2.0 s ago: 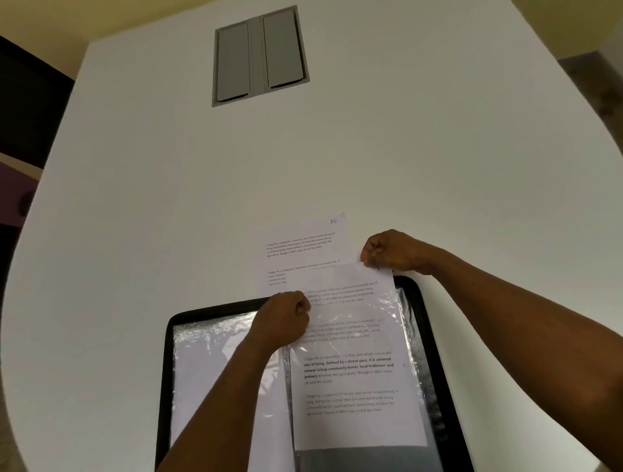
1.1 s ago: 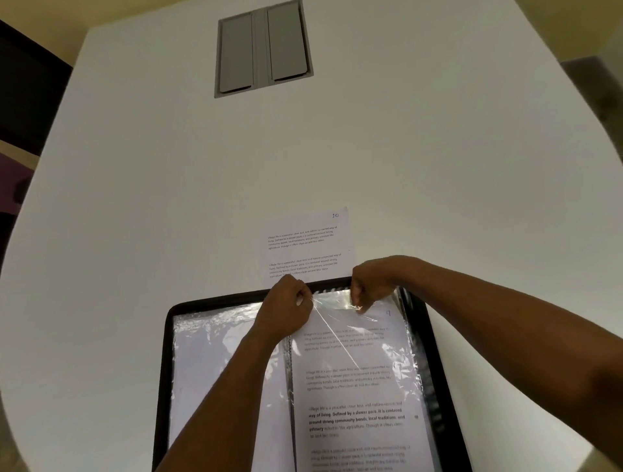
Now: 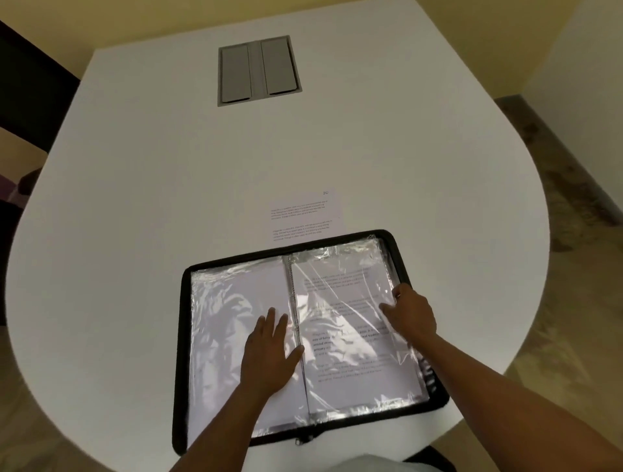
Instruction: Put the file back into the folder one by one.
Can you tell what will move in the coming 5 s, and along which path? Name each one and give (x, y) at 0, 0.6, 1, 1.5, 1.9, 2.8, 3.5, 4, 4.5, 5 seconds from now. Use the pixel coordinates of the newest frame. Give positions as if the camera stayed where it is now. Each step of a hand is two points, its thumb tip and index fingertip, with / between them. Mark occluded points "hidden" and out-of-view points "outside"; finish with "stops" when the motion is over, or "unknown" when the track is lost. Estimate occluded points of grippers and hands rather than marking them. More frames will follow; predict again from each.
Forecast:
black zippered folder with plastic sleeves: (304, 336) (302, 337) (294, 347) (303, 338) stops
printed paper sheet: (352, 336) (332, 334) (248, 350) (237, 360) (247, 330) stops
printed paper sheet numbered 10: (303, 227) (303, 227) (303, 227) (303, 227) (303, 227) (303, 227) (302, 229) (303, 234) (302, 233) (295, 189)
left hand: (303, 343)/(282, 310) (264, 377)/(256, 340) (228, 338)/(245, 336) (190, 368)/(173, 335) (249, 382)/(232, 331) (254, 368)/(230, 321) (288, 229)/(263, 217) (285, 217)/(267, 221) (278, 221)/(274, 218) (262, 173)/(259, 167)
right hand: (382, 305)/(394, 299) (346, 325)/(354, 346) (239, 348)/(237, 359) (269, 377)/(271, 330) (273, 389)/(264, 334) (262, 371)/(263, 321) (334, 216)/(350, 207) (329, 213)/(341, 212) (331, 212)/(343, 210) (325, 159)/(327, 162)

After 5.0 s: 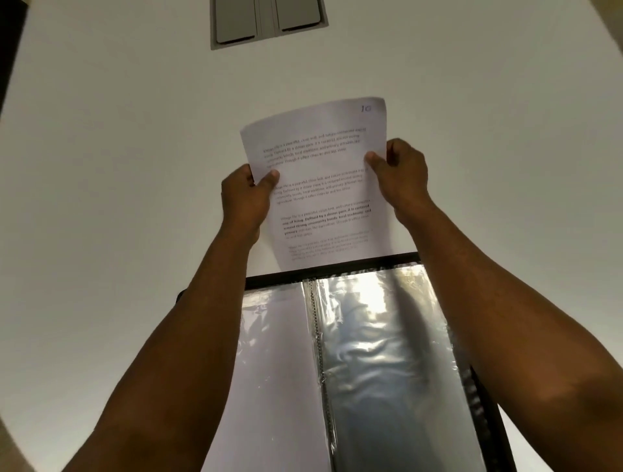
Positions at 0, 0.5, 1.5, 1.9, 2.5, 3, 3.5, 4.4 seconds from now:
printed paper sheet numbered 10: (320, 190) (341, 135) (472, 229) (467, 214) (487, 196) (506, 150) (487, 153) (400, 169)
left hand: (275, 173)/(271, 164) (265, 109)/(262, 91) (360, 304)/(354, 283) (356, 287)/(358, 293) (359, 285)/(360, 291) (361, 287)/(363, 286) (367, 296)/(360, 295) (383, 287)/(388, 284)
right hand: (369, 153)/(373, 158) (408, 124)/(409, 114) (527, 222)/(527, 217) (523, 211)/(524, 205) (541, 198)/(543, 194) (532, 178)/(541, 171) (507, 179)/(519, 172) (433, 194)/(439, 182)

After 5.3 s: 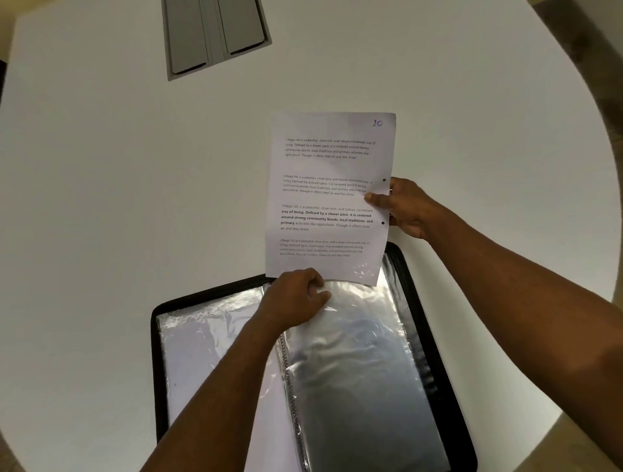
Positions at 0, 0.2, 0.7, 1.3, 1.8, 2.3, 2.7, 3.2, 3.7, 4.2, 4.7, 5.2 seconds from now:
black zippered folder with plastic sleeves: (294, 375) (294, 373) (293, 373) (293, 373) (291, 377) (289, 378) (289, 379) (289, 381) (289, 382) (289, 390) (290, 395) (297, 390)
printed paper sheet numbered 10: (329, 199) (327, 199) (315, 224) (323, 274) (326, 297) (331, 318) (334, 319) (343, 346) (347, 372) (354, 396) stops
left hand: (328, 292)/(323, 285) (302, 287)/(305, 289) (288, 290)/(293, 292) (298, 283)/(298, 286) (278, 285)/(283, 286) (279, 282)/(284, 283) (271, 286)/(280, 283) (270, 282)/(280, 281) (270, 283)/(280, 280) (236, 355)/(225, 337) (209, 412)/(167, 413) (193, 409)/(175, 407)
right hand: (364, 197)/(364, 186) (361, 197)/(361, 186) (346, 212)/(344, 201) (354, 257)/(347, 247) (348, 252)/(347, 248) (342, 247)/(347, 243) (333, 233)/(328, 231) (329, 253)/(323, 258) (321, 257)/(334, 256) (336, 363)/(344, 320) (346, 373)/(385, 319) (302, 406)/(315, 364)

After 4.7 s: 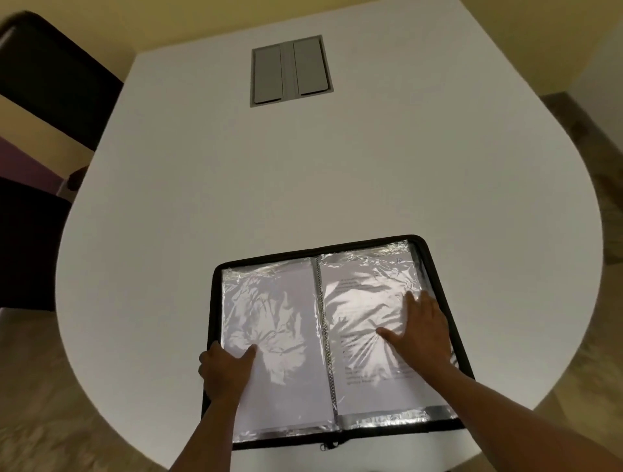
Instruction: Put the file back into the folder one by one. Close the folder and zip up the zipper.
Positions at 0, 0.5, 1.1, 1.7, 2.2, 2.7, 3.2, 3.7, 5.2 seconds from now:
black zippered folder with plastic sleeves: (329, 339) (332, 340) (329, 342) (319, 353) (319, 357) (327, 346) (328, 344) (324, 327) (376, 318)
left hand: (256, 349)/(219, 347) (243, 344)/(225, 345) (241, 349)/(234, 350) (223, 332)/(244, 336) (272, 330)/(285, 329) (249, 363)/(234, 337) (253, 366)/(233, 339) (253, 349)/(232, 326) (358, 314)/(370, 278)
right hand: (377, 326)/(411, 290) (340, 345)/(352, 316) (332, 364)/(349, 330) (275, 373)/(288, 353) (331, 320)/(338, 332) (423, 326)/(432, 338) (396, 352)/(419, 325) (398, 331)/(429, 305) (377, 306)/(375, 267)

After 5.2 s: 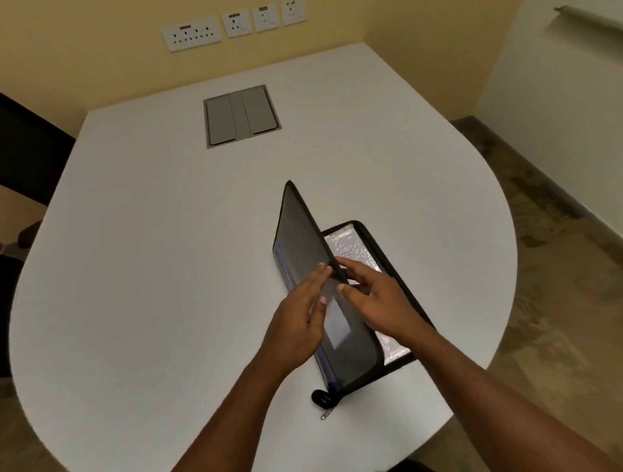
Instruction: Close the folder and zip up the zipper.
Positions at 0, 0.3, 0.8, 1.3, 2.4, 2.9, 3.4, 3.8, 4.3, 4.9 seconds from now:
black zippered folder with plastic sleeves: (341, 297) (355, 293) (355, 300) (348, 301) (351, 301) stops
left hand: (325, 297)/(330, 264) (344, 323)/(333, 292) (348, 353)/(333, 317) (339, 354)/(326, 316) (323, 406)/(320, 402) (321, 401)/(317, 401) (330, 380)/(307, 375) (378, 338)/(352, 295) (380, 340)/(355, 294) (379, 343)/(351, 290)
right hand: (339, 286)/(333, 255) (397, 277)/(396, 252) (397, 307)/(405, 287) (389, 321)/(406, 292) (329, 406)/(330, 408) (349, 392)/(353, 399) (395, 377)/(399, 389) (391, 380)/(394, 391) (394, 389)/(401, 401) (442, 354)/(448, 366)

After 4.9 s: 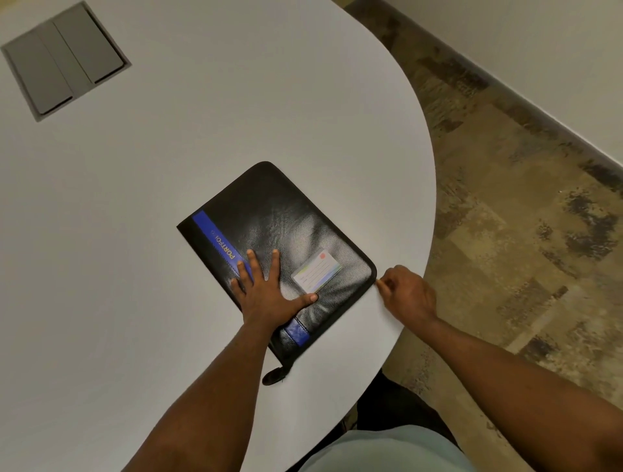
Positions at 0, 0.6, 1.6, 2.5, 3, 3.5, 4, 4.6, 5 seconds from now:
black zippered folder with plastic sleeves: (277, 258) (278, 258) (273, 249) (270, 243) stops
left hand: (315, 295)/(272, 250) (315, 295)/(273, 249) (300, 295)/(260, 239) (267, 230)/(241, 206) stops
right hand: (379, 280)/(387, 289) (364, 248)/(373, 252) (313, 200)/(322, 203) (279, 156)/(285, 156) (272, 147)/(277, 149) (256, 147)/(261, 147) (246, 155)/(252, 154) (224, 165)/(232, 166) (208, 176)/(214, 177)

